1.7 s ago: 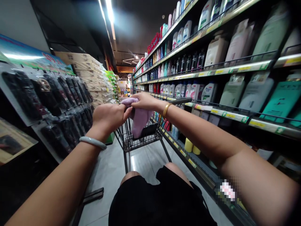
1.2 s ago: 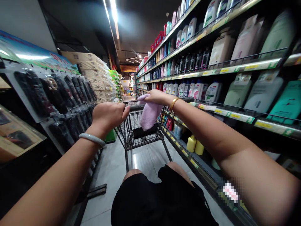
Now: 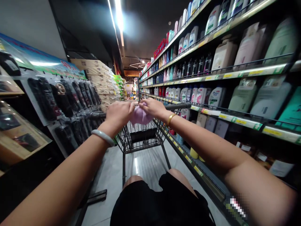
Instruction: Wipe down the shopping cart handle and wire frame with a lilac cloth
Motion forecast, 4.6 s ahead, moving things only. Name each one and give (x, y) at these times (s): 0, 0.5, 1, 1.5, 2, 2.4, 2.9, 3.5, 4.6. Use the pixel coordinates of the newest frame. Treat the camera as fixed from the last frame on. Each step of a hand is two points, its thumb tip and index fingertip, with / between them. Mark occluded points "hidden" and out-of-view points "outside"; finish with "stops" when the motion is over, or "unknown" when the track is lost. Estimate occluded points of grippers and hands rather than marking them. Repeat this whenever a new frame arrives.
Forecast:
lilac cloth: (140, 116) (152, 110) (152, 109) (172, 105) (172, 104) (174, 106) (162, 113) (150, 120) (153, 129)
dark wire shopping cart: (142, 131) (142, 130) (138, 132) (140, 131) (141, 131) (142, 129) (145, 127) (144, 127) (150, 121)
left hand: (134, 104)/(129, 109) (144, 104)/(137, 111) (142, 106)/(138, 111) (140, 106)/(137, 112) (140, 106)/(136, 112) (141, 106)/(137, 112) (146, 106)/(140, 112) (146, 106)/(140, 112) (145, 105)/(138, 113)
right hand: (137, 107)/(137, 106) (149, 101)/(150, 103) (152, 106)/(150, 104) (170, 100)/(169, 100) (174, 107)/(173, 104) (175, 115)/(171, 112) unknown

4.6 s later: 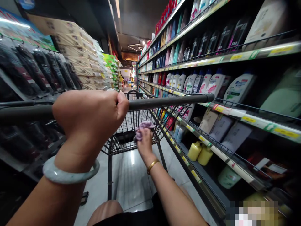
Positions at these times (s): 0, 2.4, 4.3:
lilac cloth: (144, 129) (213, 91) (214, 117)
dark wire shopping cart: (133, 127) (142, 124) (129, 150)
left hand: (118, 94)/(110, 109) (117, 101)/(102, 119) (22, 98)/(39, 56)
right hand: (143, 137)/(141, 130) (212, 99)/(210, 89) (230, 121)/(230, 106)

